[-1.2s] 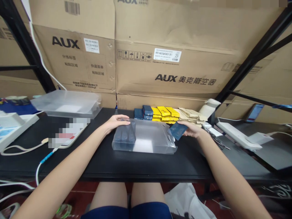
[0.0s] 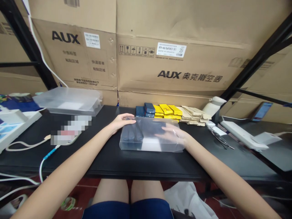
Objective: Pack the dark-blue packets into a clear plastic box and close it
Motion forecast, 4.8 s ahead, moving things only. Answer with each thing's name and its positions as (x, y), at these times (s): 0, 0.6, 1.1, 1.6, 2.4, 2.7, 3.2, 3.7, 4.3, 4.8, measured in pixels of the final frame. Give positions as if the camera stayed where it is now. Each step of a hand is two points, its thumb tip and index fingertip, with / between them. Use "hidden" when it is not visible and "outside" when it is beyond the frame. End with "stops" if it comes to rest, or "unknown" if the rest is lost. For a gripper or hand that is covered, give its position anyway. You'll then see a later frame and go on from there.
clear plastic box: (151, 134) (151, 136) (152, 137) (152, 138) (153, 140) (154, 142) (154, 144) (153, 142) stops
dark-blue packet: (150, 128) (149, 133) (147, 135) (143, 135) stops
left hand: (136, 122)/(135, 117) (137, 123)/(135, 118) (137, 123)/(135, 118) (137, 123)/(136, 118) (140, 124)/(138, 120) stops
right hand: (161, 129)/(154, 121) (161, 149)/(149, 133) (157, 149)/(146, 132) (156, 146)/(145, 135) (150, 141)/(145, 136) (148, 144)/(144, 131) (146, 142)/(145, 133) (144, 139)/(141, 126) (145, 137)/(141, 128) (146, 142)/(140, 129)

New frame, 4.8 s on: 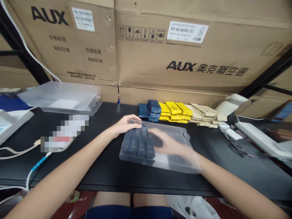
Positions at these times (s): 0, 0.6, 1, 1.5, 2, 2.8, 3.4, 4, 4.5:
clear plastic box: (158, 147) (157, 149) (157, 149) (157, 149) (154, 137) (154, 140) stops
dark-blue packet: (149, 143) (145, 141) (145, 143) (146, 144) (145, 136) stops
dark-blue packet: (144, 108) (144, 108) (144, 108) (144, 108) (144, 108) (144, 108) (143, 109) (143, 107) (149, 102)
left hand: (143, 126)/(142, 122) (143, 124)/(141, 122) (143, 125)/(141, 122) (143, 125)/(141, 122) (137, 121)/(135, 118) (137, 120)/(135, 118) stops
right hand: (150, 148)/(144, 132) (148, 155)/(145, 127) (150, 150)/(145, 131) (150, 158)/(145, 133) (170, 124)/(166, 123) (190, 118)/(189, 121) (145, 114)/(141, 106) (143, 107)/(142, 106) (153, 103)/(151, 104)

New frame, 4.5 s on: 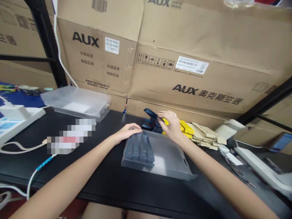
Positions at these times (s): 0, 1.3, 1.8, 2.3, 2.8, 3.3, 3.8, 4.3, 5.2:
dark-blue packet: (154, 116) (193, 151) (191, 151) (185, 154) (178, 155) (173, 153) (173, 154) (169, 151) (168, 149)
left hand: (142, 130)/(141, 130) (140, 127)/(137, 124) (141, 128)/(137, 126) (142, 129)/(139, 127) stops
right hand: (159, 118)/(157, 118) (190, 142)/(190, 142) (189, 141)/(189, 142) (186, 145)/(183, 144) (186, 158)/(184, 153) (186, 155)/(183, 148) (182, 155)/(184, 153) (179, 152)/(180, 150) (174, 154)/(182, 154)

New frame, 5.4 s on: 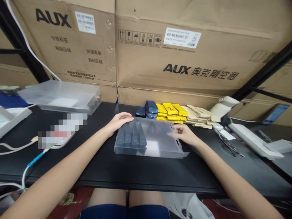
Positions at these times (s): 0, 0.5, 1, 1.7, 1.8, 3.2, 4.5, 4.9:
clear plastic box: (149, 138) (149, 138) (149, 138) (148, 140) (149, 140) (151, 141) (157, 147) (157, 147)
dark-blue packet: (161, 131) (161, 127) (161, 128) (160, 132) (159, 133) (156, 139) (150, 142) (149, 141)
left hand: (135, 118)/(132, 117) (135, 118)/(132, 117) (135, 119)/(132, 117) (136, 120)/(133, 117) (135, 120)/(133, 117) (136, 120)/(134, 119) (139, 118)/(139, 123) (138, 116)/(139, 124)
right hand: (168, 135)/(174, 136) (169, 130)/(174, 128) (169, 128)/(172, 130) (172, 139)/(167, 138) (172, 139)/(165, 136) (167, 144)/(160, 140) (166, 148)/(155, 142) (165, 147)/(154, 139)

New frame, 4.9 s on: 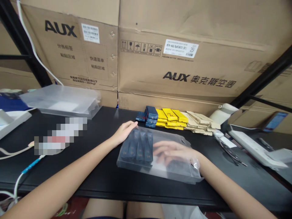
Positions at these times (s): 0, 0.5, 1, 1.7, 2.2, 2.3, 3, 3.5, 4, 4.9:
clear plastic box: (157, 154) (158, 155) (158, 154) (159, 159) (158, 157) (159, 156) (162, 156) (161, 161) (161, 159) (154, 149)
dark-blue packet: (149, 148) (148, 148) (150, 148) (149, 149) (149, 149) (150, 149) (153, 150) (154, 153) (152, 153) (147, 143)
left hand: (138, 122)/(139, 129) (135, 125)/(137, 130) (136, 126)/(138, 129) (137, 126)/(138, 129) (136, 126)/(136, 129) (136, 126)/(136, 129) (138, 127)/(138, 130) (140, 128)/(139, 131) (139, 128)/(139, 131) (135, 123)/(135, 125)
right hand: (165, 154)/(153, 146) (163, 153)/(151, 142) (161, 146)/(154, 142) (168, 176)/(154, 172) (157, 163)/(153, 160) (155, 155)/(155, 155) (152, 147)/(150, 133) (154, 157)/(147, 137) (155, 144)/(151, 137) (171, 144)/(166, 140)

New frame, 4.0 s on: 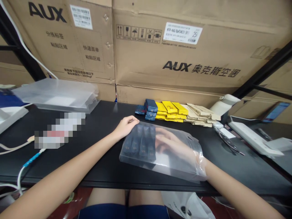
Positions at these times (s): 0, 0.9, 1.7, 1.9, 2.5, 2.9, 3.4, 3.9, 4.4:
clear plastic box: (161, 150) (154, 140) stops
dark-blue packet: (152, 144) (147, 135) stops
dark-blue packet: (140, 109) (140, 109) (140, 109) (140, 110) (138, 109) (131, 109) (133, 110) (133, 112) (133, 112)
left hand: (139, 120)/(139, 124) (135, 116)/(134, 118) (135, 110)/(132, 113) (139, 113)/(135, 115) (133, 109)/(131, 113) (122, 111)/(121, 114) (122, 108)/(122, 109) (122, 109)/(122, 110) (122, 110)/(121, 111)
right hand: (155, 136)/(151, 130) (171, 136)/(166, 132) (190, 123)/(197, 125) (189, 124)/(195, 125) (187, 126)/(191, 127) (184, 126)/(188, 128) (183, 126)/(186, 127) (182, 125)/(183, 126) (182, 125)/(182, 126)

